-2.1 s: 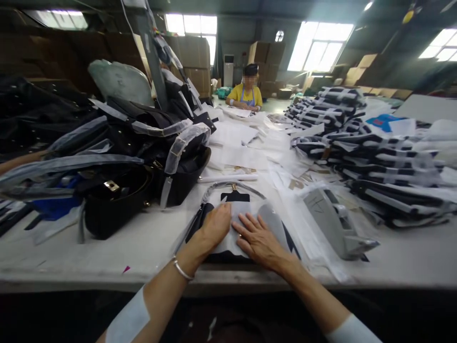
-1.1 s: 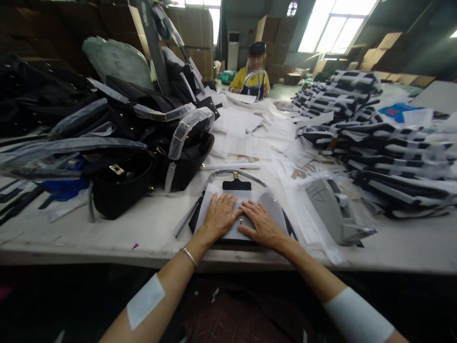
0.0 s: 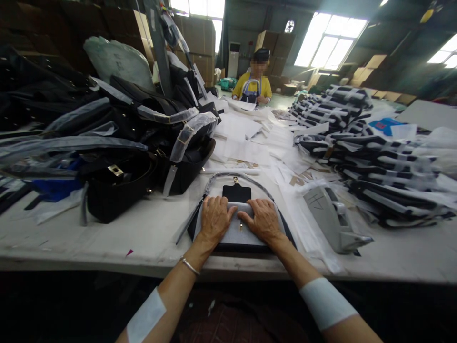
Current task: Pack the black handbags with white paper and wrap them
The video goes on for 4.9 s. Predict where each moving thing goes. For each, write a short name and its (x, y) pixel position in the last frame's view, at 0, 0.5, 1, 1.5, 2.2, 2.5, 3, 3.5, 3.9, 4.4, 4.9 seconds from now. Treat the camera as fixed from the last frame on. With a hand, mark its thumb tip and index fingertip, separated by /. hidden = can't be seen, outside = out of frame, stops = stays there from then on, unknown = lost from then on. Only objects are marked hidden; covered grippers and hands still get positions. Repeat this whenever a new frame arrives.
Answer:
white paper sheet: (236, 223) (240, 222) (239, 222) (240, 221) (232, 217) (248, 226) (214, 216) (212, 217) (211, 216) (215, 216) (215, 216)
left hand: (234, 208)/(227, 206) (232, 203)/(226, 205) (232, 203)/(225, 204) (231, 204)/(229, 197) (245, 234)/(242, 227) (245, 235)/(244, 226) (243, 235)/(239, 229) (238, 234)/(234, 236) (241, 238)/(239, 236) (241, 239)/(244, 236) (239, 241)/(244, 233)
right hand: (240, 212)/(247, 205) (249, 202)/(256, 207) (247, 200)/(256, 206) (245, 200)/(252, 191) (245, 200)/(253, 181) (246, 200)/(247, 187) (245, 228)/(239, 226) (244, 231)/(236, 228) (241, 232)/(236, 227) (241, 228)/(239, 229) (243, 229)/(239, 227)

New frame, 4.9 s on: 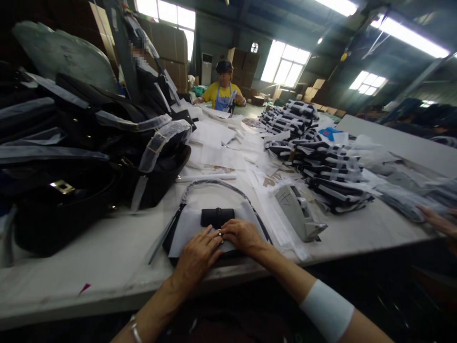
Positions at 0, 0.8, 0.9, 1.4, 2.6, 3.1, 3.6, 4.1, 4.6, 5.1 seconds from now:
black handbag: (216, 232) (214, 234) (213, 234) (212, 232) (218, 224) (222, 228) (222, 228) (222, 228) (225, 220) (223, 219)
white paper sheet: (193, 227) (191, 225) (190, 225) (192, 227) (197, 219) (200, 213) stops
white foam roll: hidden hidden hidden hidden (268, 179) (210, 236) (246, 256) (227, 279) (229, 249) (233, 244)
left hand: (218, 248)/(223, 239) (214, 251)/(221, 244) (214, 250)/(221, 243) (214, 254)/(223, 240) (221, 243)/(226, 230) (199, 227)/(213, 211) (243, 282)/(240, 283) (234, 263)/(235, 257) (228, 244)/(230, 217) (223, 245)/(231, 224)
right hand: (222, 235)/(218, 234) (221, 236)/(216, 238) (220, 237)/(215, 239) (229, 213)/(229, 214) (291, 198)/(285, 190) (257, 276)/(243, 257) (264, 278)/(265, 255) (245, 280)/(235, 266) (244, 250)/(237, 244) (248, 240)/(244, 238)

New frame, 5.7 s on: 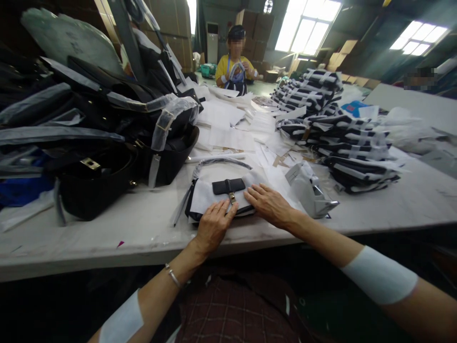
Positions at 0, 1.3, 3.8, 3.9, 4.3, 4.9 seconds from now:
white paper sheet: (210, 195) (215, 199) (248, 199) (248, 199) (248, 199) (220, 204)
right hand: (253, 205)/(241, 194) (241, 232)/(235, 204) (284, 141)/(284, 142) (281, 142)/(282, 142) (284, 140)/(287, 140) (297, 128)/(296, 124)

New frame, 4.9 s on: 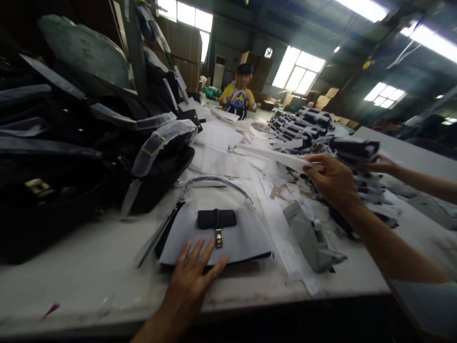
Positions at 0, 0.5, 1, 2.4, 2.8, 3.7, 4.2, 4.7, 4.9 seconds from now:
white paper sheet: (207, 239) (192, 218) (206, 239) (188, 226) (188, 226) (191, 230) (190, 227) (190, 219) (185, 215)
white rectangular foam pad: (275, 158) (213, 249) (204, 226) (212, 245) (215, 250) (218, 251) (219, 244) (221, 229) (206, 230)
left hand: (211, 274)/(226, 260) (204, 277)/(228, 263) (204, 276)/(226, 262) (205, 289)/(217, 276) (220, 258)/(222, 235) (209, 279)/(222, 256) (211, 264)/(221, 249) (210, 249)/(222, 234) (212, 243)/(220, 232)
right hand: (303, 170)/(301, 164) (235, 265)/(237, 249) (228, 244)/(222, 220) (235, 261)/(222, 258) (232, 261)/(221, 250) (232, 276)/(221, 254) (231, 264)/(221, 246) (227, 241)/(221, 231) (224, 239)/(221, 235)

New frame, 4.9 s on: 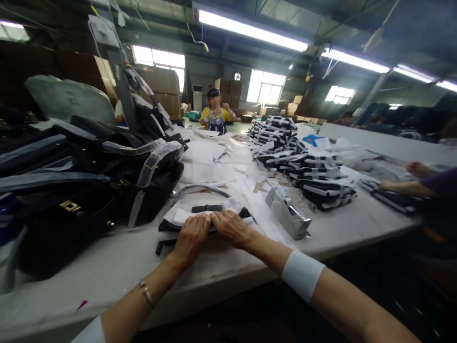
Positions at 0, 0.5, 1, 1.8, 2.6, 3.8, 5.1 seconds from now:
black handbag: (206, 220) (199, 207) (192, 199) (189, 199) (190, 196) (206, 226) (216, 237)
white paper sheet: (182, 209) (172, 206) (163, 206) (160, 206) (161, 205) (182, 208) (194, 218)
white foam roll: hidden (214, 212) (199, 199) (198, 199) (197, 193) (227, 244) hidden
white rectangular foam pad: (200, 217) (190, 205) hidden hidden hidden (205, 223) (219, 244)
long white paper strip: hidden hidden hidden (264, 216) (264, 216) (265, 222) (257, 203)
left hand: (206, 225)/(211, 216) (190, 218)/(196, 206) (187, 208)/(182, 191) (183, 207)/(179, 199) (183, 207)/(177, 196) (197, 235)/(207, 227) (215, 255)/(219, 248)
right hand: (215, 222)/(213, 220) (262, 202)/(256, 198) (262, 218)/(261, 221) (281, 190)/(284, 188) (233, 234)/(228, 225) (245, 209)/(240, 200) (244, 189)/(244, 190)

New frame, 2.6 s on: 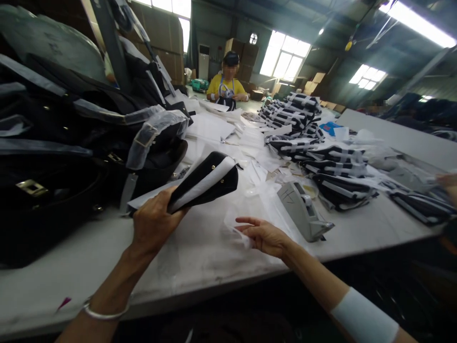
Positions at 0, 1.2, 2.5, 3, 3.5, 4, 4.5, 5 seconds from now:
black handbag: (194, 187) (214, 227) (223, 236) (221, 238) (220, 242) (216, 245) stops
white paper sheet: (157, 195) (184, 203) (197, 219) (196, 219) (194, 219) stops
white foam roll: (204, 184) (240, 254) hidden hidden (256, 285) (254, 289) (251, 293) (252, 297)
white rectangular foam pad: hidden (212, 223) (226, 246) (225, 245) (217, 245) (216, 248) (216, 248) (220, 251)
long white paper strip: (275, 212) (275, 218) (267, 196) (263, 192) (243, 223) (237, 229) (229, 236) (224, 253)
left hand: (185, 200)/(178, 186) (202, 238)/(215, 229) (222, 261)/(227, 250) (219, 265)/(228, 250) (220, 263)/(226, 254) (217, 268)/(226, 250) (215, 265)/(223, 256) (217, 266)/(222, 258)
right hand: (244, 236)/(237, 222) (254, 202)/(248, 191) (254, 179)/(254, 180) (240, 165)/(242, 169) (241, 251)/(237, 256) (205, 290)/(197, 287) (219, 275)/(220, 276) (219, 240)/(225, 245)

